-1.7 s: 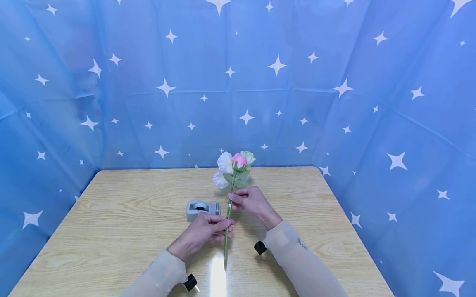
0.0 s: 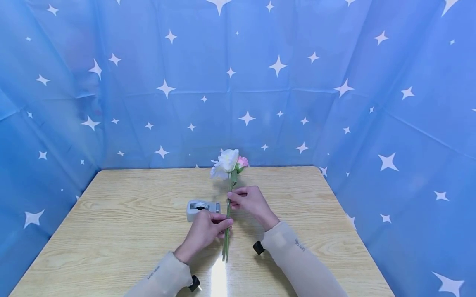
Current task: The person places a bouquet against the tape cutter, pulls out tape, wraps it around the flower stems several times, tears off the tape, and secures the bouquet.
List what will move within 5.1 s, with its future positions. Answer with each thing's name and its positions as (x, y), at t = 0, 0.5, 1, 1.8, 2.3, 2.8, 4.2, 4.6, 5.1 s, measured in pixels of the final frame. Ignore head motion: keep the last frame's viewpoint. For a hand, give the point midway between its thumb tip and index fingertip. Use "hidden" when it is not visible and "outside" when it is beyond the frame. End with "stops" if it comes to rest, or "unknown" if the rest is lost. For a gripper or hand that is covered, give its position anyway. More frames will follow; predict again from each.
left hand: (238, 223) (238, 224) (238, 222) (236, 223) (236, 224) (236, 224) (237, 226) (230, 219) (213, 207)

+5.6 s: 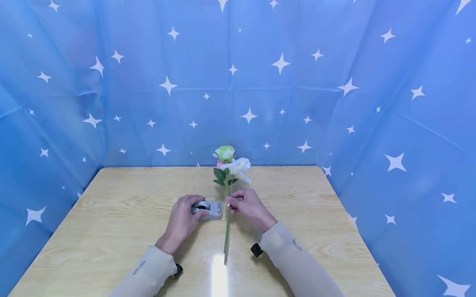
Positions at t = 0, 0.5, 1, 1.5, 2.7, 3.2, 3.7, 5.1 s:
left hand: (212, 206) (211, 206) (216, 210) (236, 224) (239, 227) (238, 226) (236, 222) (234, 223)

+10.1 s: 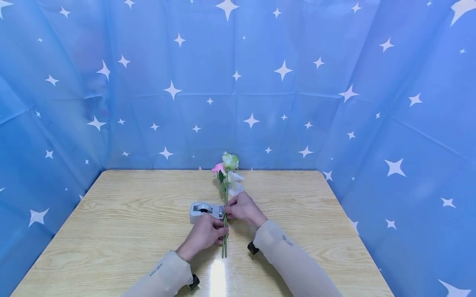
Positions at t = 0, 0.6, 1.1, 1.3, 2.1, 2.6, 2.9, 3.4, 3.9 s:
bouquet of white, pink and green flowers: (227, 189) (228, 192) (234, 187) (237, 186) (245, 180) (247, 182) (250, 183) (251, 184) (265, 188)
left hand: (234, 231) (234, 231) (236, 228) (238, 227) (243, 229) (244, 228) (246, 229) (248, 234) (233, 223)
right hand: (230, 210) (230, 212) (234, 207) (237, 205) (240, 203) (241, 203) (243, 201) (246, 203) (270, 208)

